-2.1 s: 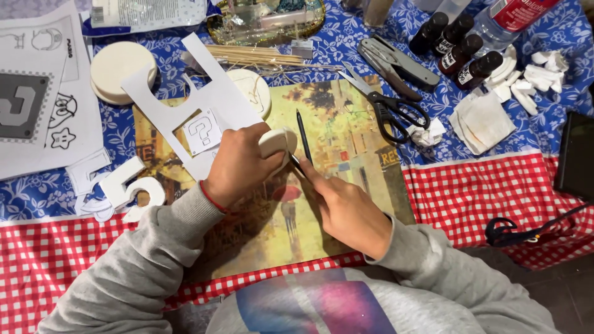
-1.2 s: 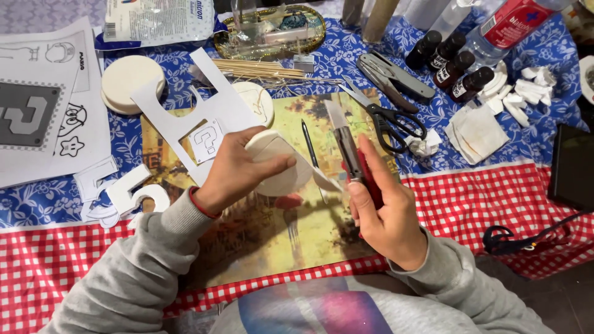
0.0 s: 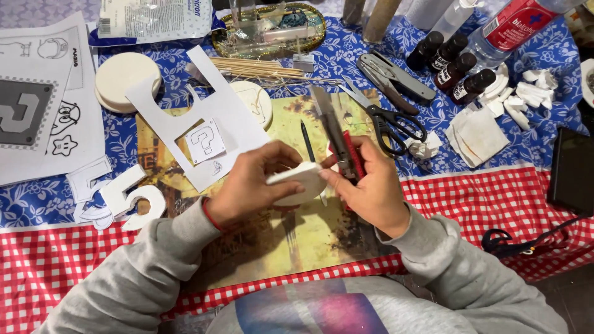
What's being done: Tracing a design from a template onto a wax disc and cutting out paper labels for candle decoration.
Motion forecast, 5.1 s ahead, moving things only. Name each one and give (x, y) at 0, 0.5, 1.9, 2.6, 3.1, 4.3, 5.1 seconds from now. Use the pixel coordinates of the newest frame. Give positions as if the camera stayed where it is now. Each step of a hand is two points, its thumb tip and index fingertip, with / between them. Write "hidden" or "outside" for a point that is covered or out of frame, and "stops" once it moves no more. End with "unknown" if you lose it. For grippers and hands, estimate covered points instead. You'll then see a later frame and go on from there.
white wax disc being trimmed: (299, 183) (287, 168) (286, 173) stops
red utility knife: (341, 144) (339, 193) (326, 189) stops
left hand: (302, 187)/(296, 161) (293, 171)/(286, 152) (294, 170)/(286, 161) (294, 170)/(285, 159) (294, 171)/(287, 161) (293, 169)/(284, 161) (289, 167)/(281, 158)
right hand: (324, 173)/(335, 147) (340, 212)/(343, 173) (338, 214)/(328, 180) (341, 216)/(331, 181) (339, 214)/(328, 179) stops

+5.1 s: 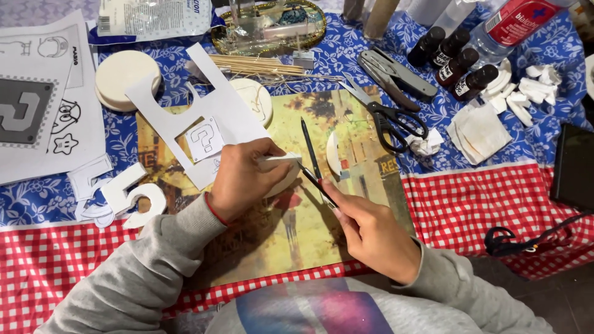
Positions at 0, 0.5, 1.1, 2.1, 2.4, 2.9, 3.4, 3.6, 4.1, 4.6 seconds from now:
white wax disc being trimmed: (283, 172) (281, 162) (284, 159) stops
red utility knife: (322, 188) (348, 171) (323, 180) (319, 175) (318, 175) (319, 173) (313, 168) (316, 172) stops
left hand: (287, 164)/(279, 155) (284, 152)/(277, 141) (287, 154)/(277, 142) (289, 160)/(283, 145) (289, 158)/(283, 144) (291, 157)/(283, 146) (292, 157)/(285, 148) (290, 155)/(283, 146) (288, 152)/(278, 143) (289, 160)/(277, 143)
right hand: (338, 216)/(322, 176) (352, 200)/(351, 164) (337, 206)/(332, 172) (334, 207)/(327, 170) (333, 206)/(325, 169) (335, 205)/(325, 167) (327, 198)/(317, 160) (332, 204)/(321, 164) stops

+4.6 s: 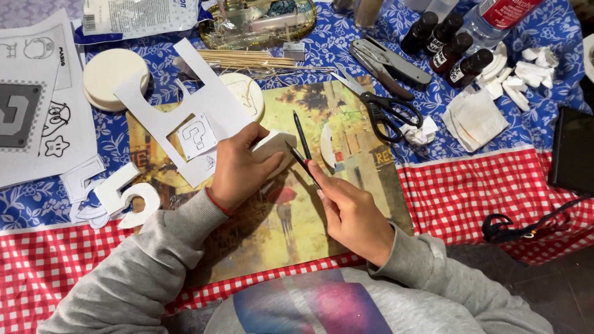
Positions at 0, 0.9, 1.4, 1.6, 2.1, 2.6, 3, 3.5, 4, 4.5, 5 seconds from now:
white wax disc being trimmed: (276, 152) (275, 151) (273, 152) (256, 142) (274, 154) (275, 157) (276, 160) (276, 160) (275, 158) (276, 161) (273, 157)
red utility knife: (308, 170) (309, 174) (311, 177) (311, 177) (337, 167) (319, 175) (314, 175) (314, 175) (308, 168) (311, 172) (308, 167)
left hand: (283, 155)/(269, 138) (282, 153)/(270, 140) (282, 153)/(269, 141) (272, 145)/(264, 136) (284, 152)/(266, 137) (284, 155)/(275, 141) (281, 160)/(276, 147) (281, 159)/(276, 148) (282, 160)/(276, 148) (281, 159)/(274, 149) (279, 154)/(272, 144)
right hand: (324, 199)/(312, 161) (323, 202)/(310, 165) (327, 206)/(312, 169) (330, 205)/(317, 169) (343, 188)/(344, 152) (331, 199)/(324, 166) (329, 202)/(320, 168) (329, 203)/(319, 168) (328, 203)/(314, 167) (331, 205)/(316, 168) (328, 201)/(313, 164)

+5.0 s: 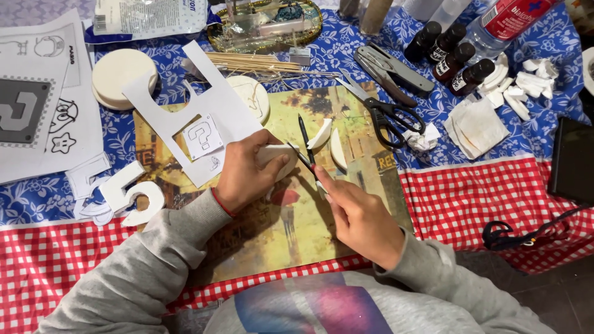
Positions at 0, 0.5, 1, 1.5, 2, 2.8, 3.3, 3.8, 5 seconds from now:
red utility knife: (313, 170) (332, 177) (321, 175) (321, 175) (321, 174) (318, 171) (318, 175) stops
right hand: (332, 204)/(318, 167) (347, 205)/(334, 171) (333, 199)/(328, 165) (333, 199)/(327, 165) (333, 202)/(325, 165) (333, 203)/(322, 163) (334, 206)/(322, 166) (333, 204)/(323, 165) (328, 205)/(318, 169)

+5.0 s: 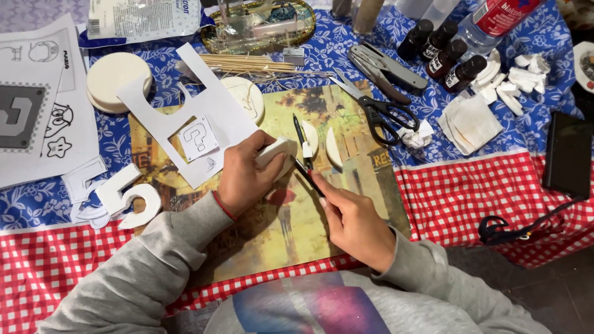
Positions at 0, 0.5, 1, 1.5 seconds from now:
red utility knife: (310, 177) (307, 172) (339, 164) (327, 168)
left hand: (279, 154)/(271, 143) (277, 153)/(270, 143) (277, 145)/(269, 137) (278, 148)/(265, 132)
right hand: (323, 205)/(312, 169) (323, 203)/(311, 165) (347, 189)/(347, 155) (335, 192)/(331, 159)

